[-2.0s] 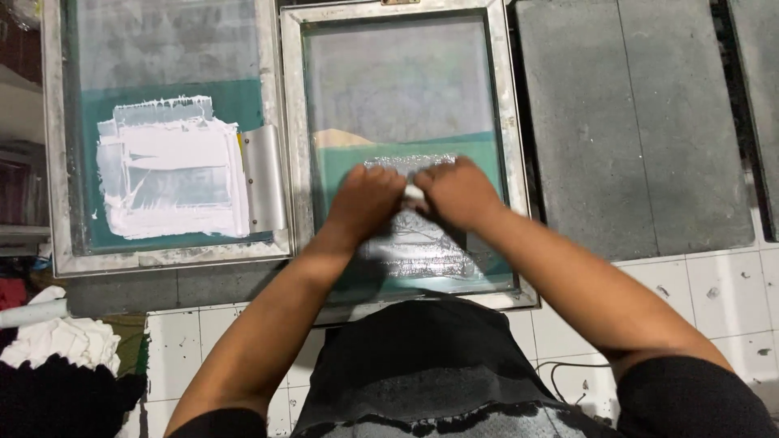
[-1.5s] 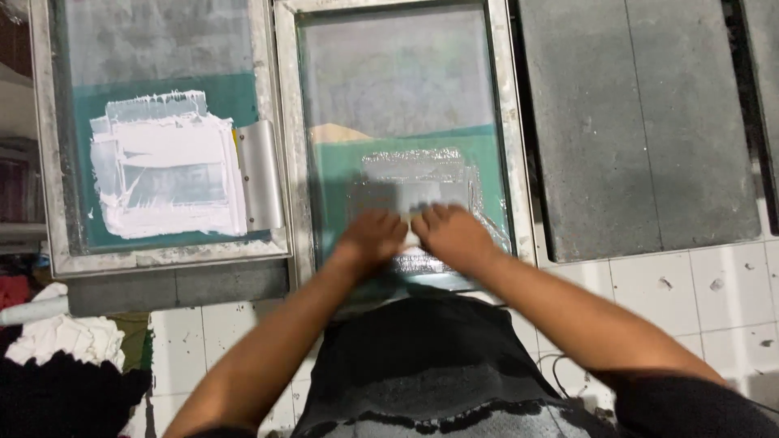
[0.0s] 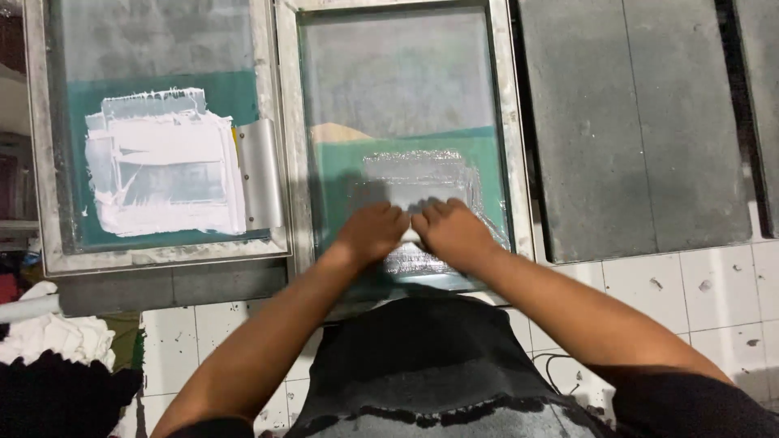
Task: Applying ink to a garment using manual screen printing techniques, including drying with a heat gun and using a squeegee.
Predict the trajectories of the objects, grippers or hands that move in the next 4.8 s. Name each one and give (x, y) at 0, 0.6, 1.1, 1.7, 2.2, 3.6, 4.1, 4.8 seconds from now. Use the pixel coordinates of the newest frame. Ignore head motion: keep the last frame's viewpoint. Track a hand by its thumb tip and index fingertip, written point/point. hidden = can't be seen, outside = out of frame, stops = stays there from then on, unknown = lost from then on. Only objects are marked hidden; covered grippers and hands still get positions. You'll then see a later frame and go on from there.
aluminium squeegee with grey ink: (411, 232) (404, 194) (419, 228) (415, 254) (409, 195) (396, 201) (376, 228) (484, 210)
left hand: (401, 243)/(397, 227) (395, 200)/(387, 188) (408, 240)/(403, 223) (405, 261)/(401, 247) (405, 207)/(392, 190) (362, 202)/(331, 177) (286, 274)/(277, 272) (300, 267)/(291, 263)
right hand: (417, 236)/(423, 224) (408, 204)/(415, 187) (420, 236)/(428, 221) (422, 257)/(431, 248) (415, 205)/(418, 187) (407, 218)/(420, 204) (377, 221)/(389, 222) (484, 213)/(501, 210)

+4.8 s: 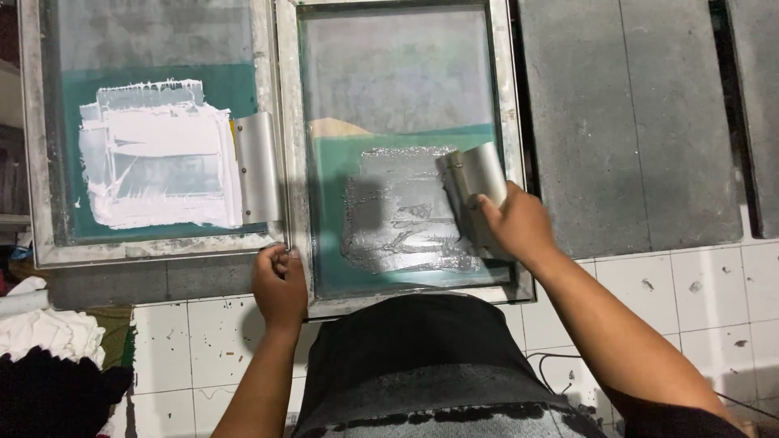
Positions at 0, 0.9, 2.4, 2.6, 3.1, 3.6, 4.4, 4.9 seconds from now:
aluminium squeegee with grey ink: (480, 201) (380, 219) (429, 182) (404, 178) (411, 183) (413, 178) (415, 228) (413, 179)
left hand: (293, 256)/(284, 251) (285, 217)/(281, 209) (346, 199)/(339, 191) (389, 190)/(381, 150) (390, 197)/(388, 181) (399, 190)/(392, 173) (407, 243)/(397, 229) (399, 184)/(392, 173)
right hand: (480, 203)/(497, 201) (389, 236)/(391, 220) (436, 194)/(433, 177) (421, 190)/(418, 169) (419, 192)/(426, 178) (427, 177)/(434, 174) (426, 241)/(431, 225) (421, 182)/(429, 175)

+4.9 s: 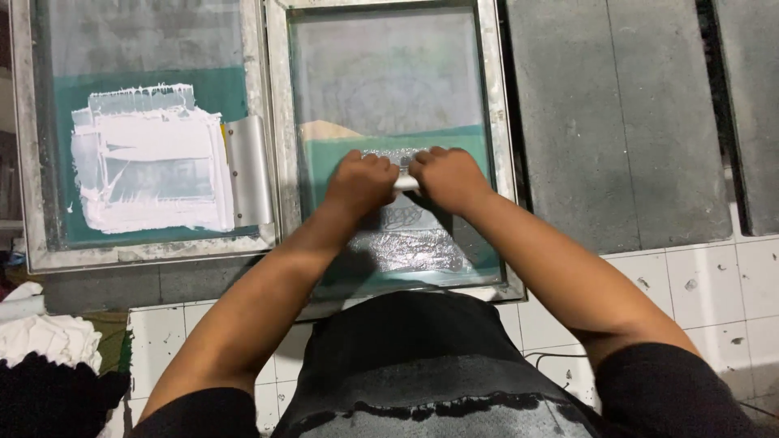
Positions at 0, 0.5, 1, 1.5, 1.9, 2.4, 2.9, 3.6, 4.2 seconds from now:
aluminium squeegee with grey ink: (407, 181) (401, 247) (404, 183) (406, 249) (401, 191) (417, 235) (422, 222) (394, 199) (414, 215)
left hand: (393, 186)/(386, 176) (391, 263)/(385, 249) (393, 189)/(386, 179) (398, 258)/(392, 245) (389, 204)/(384, 189) (409, 246)/(401, 233) (412, 226)/(406, 219) (385, 212)/(377, 200) (402, 223)/(394, 212)
right hand: (415, 184)/(423, 177) (414, 253)/(416, 246) (411, 175)/(412, 169) (416, 253)/(419, 246) (408, 185)/(408, 181) (422, 243)/(428, 232) (429, 221)/(427, 207) (401, 192)/(400, 189) (424, 218)/(422, 207)

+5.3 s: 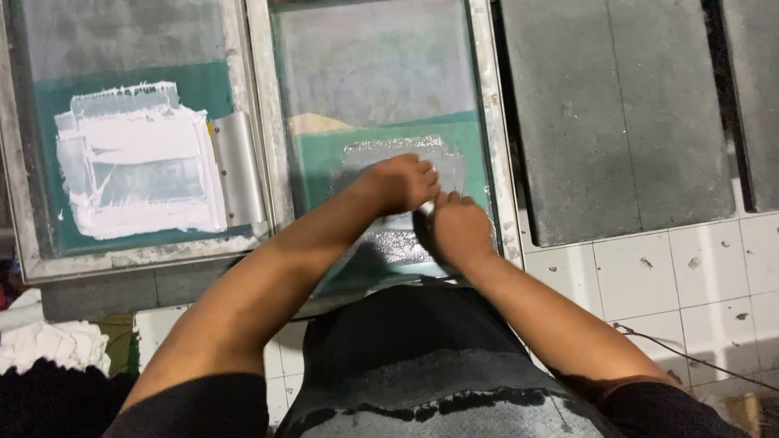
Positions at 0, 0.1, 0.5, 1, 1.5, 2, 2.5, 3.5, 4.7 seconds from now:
aluminium squeegee with grey ink: (426, 208) (414, 218) (390, 206) (395, 219) (397, 169) (423, 228) (406, 160) (396, 164) (399, 159)
left hand: (427, 195)/(425, 191) (400, 213)/(408, 202) (385, 217)/(366, 193) (270, 249)/(267, 248) (285, 252)/(283, 250) (286, 252)/(287, 250) (285, 253)/(286, 250) (285, 252)/(286, 249) (382, 165)/(381, 146)
right hand: (432, 225)/(444, 209) (420, 233)/(430, 220) (402, 222)/(402, 203) (398, 230)/(407, 215) (407, 183)/(406, 162) (437, 238)/(433, 222) (416, 172)/(420, 156) (407, 176)/(415, 162) (416, 169)/(419, 151)

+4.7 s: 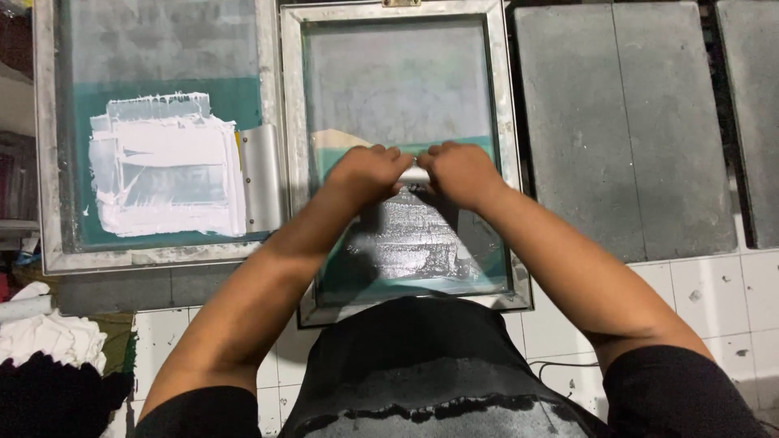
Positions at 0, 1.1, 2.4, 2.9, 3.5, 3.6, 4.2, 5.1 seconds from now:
aluminium squeegee with grey ink: (414, 178) (411, 185) (408, 169) (408, 188) (416, 227) (416, 209) (411, 220) (410, 164)
left hand: (397, 183)/(398, 165) (403, 197)/(397, 181) (410, 180)/(391, 162) (402, 200)/(391, 180) (415, 238)/(406, 212) (411, 221)/(405, 200) (407, 230)/(398, 212) (402, 180)/(391, 157)
right hand: (430, 188)/(433, 171) (424, 197)/(428, 184) (414, 181)/(426, 168) (415, 198)/(422, 184) (426, 237)/(433, 223) (423, 221)/(434, 207) (419, 227)/(426, 211) (418, 176)/(427, 162)

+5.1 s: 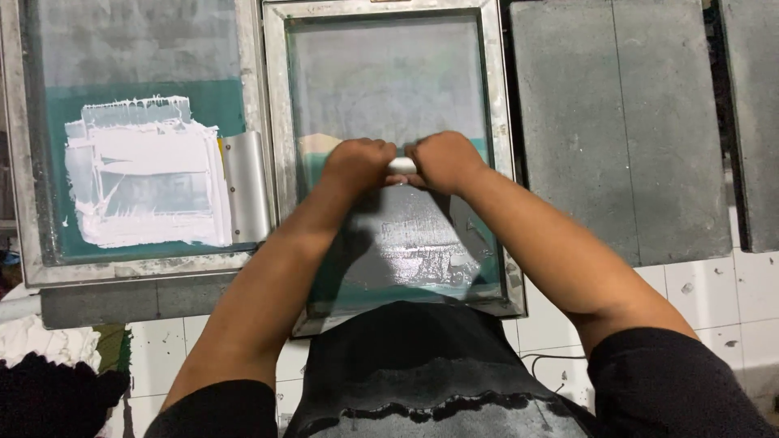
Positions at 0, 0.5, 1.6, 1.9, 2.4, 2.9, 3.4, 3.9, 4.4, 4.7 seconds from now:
aluminium squeegee with grey ink: (403, 165) (409, 246) (412, 267) (413, 218) (410, 246) (418, 215) (409, 240) (404, 190) (409, 262) (410, 214)
left hand: (395, 181)/(383, 158) (406, 257)/(395, 241) (400, 266)/(395, 265) (398, 227)/(393, 213) (404, 253)/(397, 238) (409, 226)/(400, 211) (407, 250)/(399, 227) (394, 201)/(383, 184) (406, 274)/(397, 252) (402, 224)/(394, 208)
right hand: (410, 179)/(420, 164) (421, 251)/(429, 245) (424, 271)/(430, 266) (421, 229)/(430, 215) (418, 249)/(425, 238) (427, 227)/(433, 211) (412, 250)/(422, 233) (414, 192)/(421, 182) (417, 269)/(427, 256) (414, 225)/(421, 206)

